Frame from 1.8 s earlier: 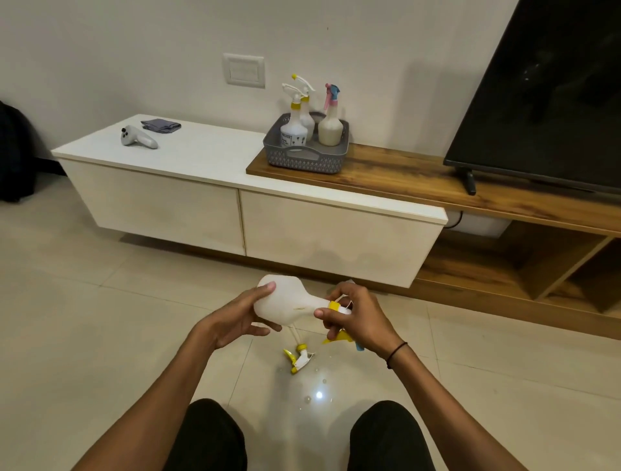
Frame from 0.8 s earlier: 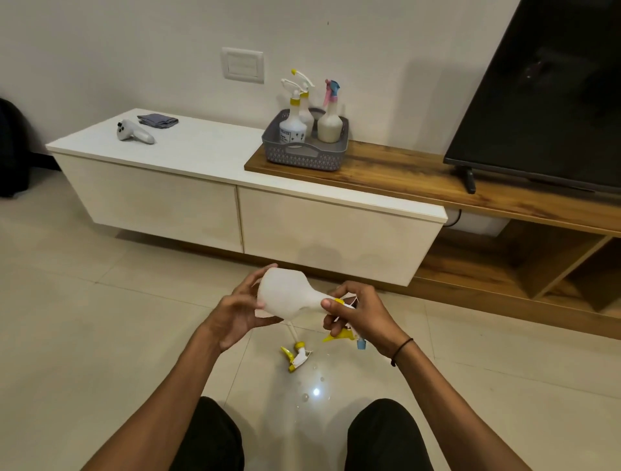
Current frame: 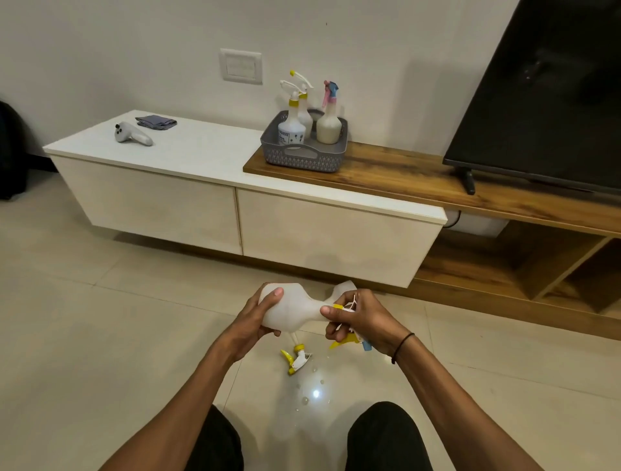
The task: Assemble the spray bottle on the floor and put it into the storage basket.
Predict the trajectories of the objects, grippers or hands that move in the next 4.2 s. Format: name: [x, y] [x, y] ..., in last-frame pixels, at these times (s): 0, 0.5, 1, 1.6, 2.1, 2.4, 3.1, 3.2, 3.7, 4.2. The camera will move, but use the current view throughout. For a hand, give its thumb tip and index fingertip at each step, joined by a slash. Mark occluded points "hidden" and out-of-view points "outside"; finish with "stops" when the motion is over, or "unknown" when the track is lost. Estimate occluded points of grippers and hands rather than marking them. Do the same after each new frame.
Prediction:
spray bottle with blue nozzle and yellow trigger: [301, 309] [301, 280] [329, 128] [322, 118] [322, 127] stops
white and yellow spray head: [297, 359] [297, 359] [297, 359] [297, 359] [297, 359] [297, 359] [297, 359] [297, 359] [297, 359] [311, 334]
left hand: [281, 289]/[289, 288] [282, 285]/[290, 279] [314, 150]/[302, 136] [315, 132]/[310, 135] [309, 140]/[300, 137] [298, 125]/[302, 128] [288, 292]/[290, 302] [283, 301]/[283, 312] [269, 308]/[266, 320] [288, 314]/[286, 310]
right hand: [323, 310]/[333, 318] [300, 292]/[313, 264] [319, 125]/[338, 117] [314, 107]/[325, 99] [316, 120]/[338, 112] [328, 122]/[339, 114] [336, 316]/[325, 306] [328, 342]/[313, 326] [313, 351]/[291, 338] [315, 341]/[315, 330]

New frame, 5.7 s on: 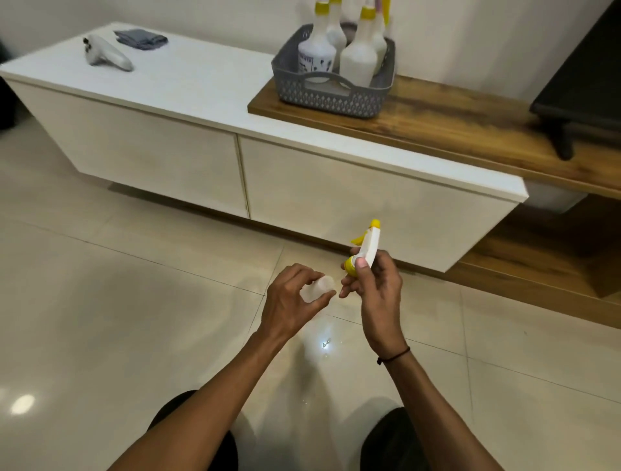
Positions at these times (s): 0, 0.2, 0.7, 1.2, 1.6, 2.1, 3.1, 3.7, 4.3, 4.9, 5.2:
white and yellow spray head: [367, 248] [353, 259] [366, 260] [367, 268] [368, 272] [384, 268] [416, 255] [410, 259] [410, 252] [370, 179] [385, 82]
translucent white bottle body: [316, 289] [318, 285] [328, 291] [330, 300] [315, 334] [339, 309] [316, 275] [310, 287] [312, 278] [287, 205] [302, 98]
left hand: [331, 292]/[320, 280] [336, 285]/[324, 274] [340, 292]/[334, 277] [350, 300]/[346, 282] [360, 307]/[354, 281] [364, 304]/[354, 261] [270, 243]/[318, 265] [266, 260]/[283, 231] [289, 275]/[298, 251] [249, 186]/[282, 203] [271, 108]/[278, 111]
right hand: [360, 257]/[354, 259] [337, 270]/[339, 268] [339, 273]/[340, 271] [351, 287]/[341, 289] [348, 295]/[341, 279] [348, 288]/[356, 296] [378, 265]/[378, 260] [374, 275]/[373, 267] [374, 267]/[370, 257] [341, 194]/[339, 186] [359, 85]/[351, 88]

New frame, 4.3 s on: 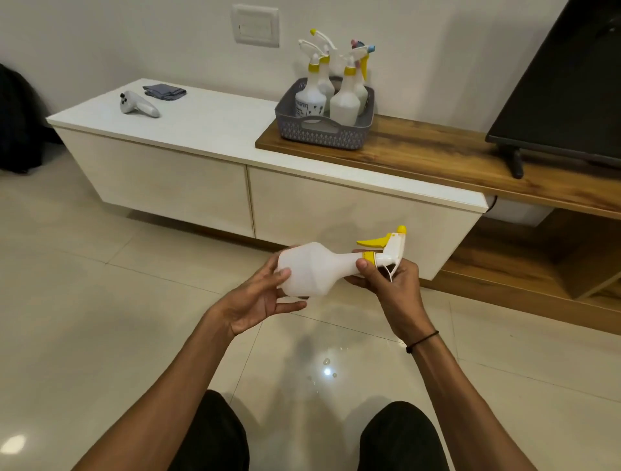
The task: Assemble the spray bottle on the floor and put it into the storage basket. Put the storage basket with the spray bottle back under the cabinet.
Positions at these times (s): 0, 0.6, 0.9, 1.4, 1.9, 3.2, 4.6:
white and yellow spray head: [389, 251] [363, 214] [369, 174] [363, 91] [327, 111] [509, 235] [509, 235]
translucent white bottle body: [312, 269] [288, 241] [295, 202] [327, 125] [319, 139] [518, 256] [518, 256]
gray plastic storage basket: [325, 120] [325, 120] [325, 120] [325, 120] [325, 120] [349, 132] [533, 253]
left hand: [295, 269]/[301, 255] [261, 204]/[286, 218] [278, 145]/[282, 147] [329, 98]/[314, 70] [287, 105]/[278, 106] [301, 139]/[314, 112] [440, 231]/[470, 200]
right hand: [360, 260]/[357, 254] [333, 208]/[331, 202] [343, 127]/[338, 129] [343, 23]/[348, 29] [316, 75]/[332, 81] [388, 144]/[400, 132] outside

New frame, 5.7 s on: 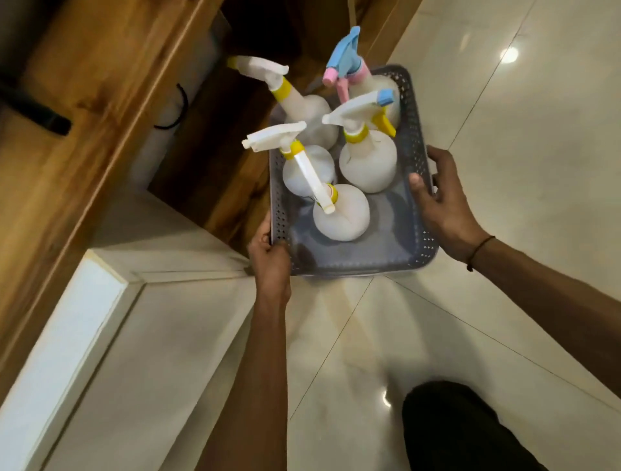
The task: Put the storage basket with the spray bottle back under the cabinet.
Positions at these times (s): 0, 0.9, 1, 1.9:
gray plastic storage basket: [351, 185] [296, 157] [288, 156] [257, 131]
left hand: [285, 249]/[278, 211] [220, 191]/[207, 182] [219, 190]/[203, 185] [277, 192]/[240, 175]
right hand: [412, 172]/[424, 147] [345, 165]/[362, 153] [330, 166]/[348, 156] [275, 159]/[314, 148]

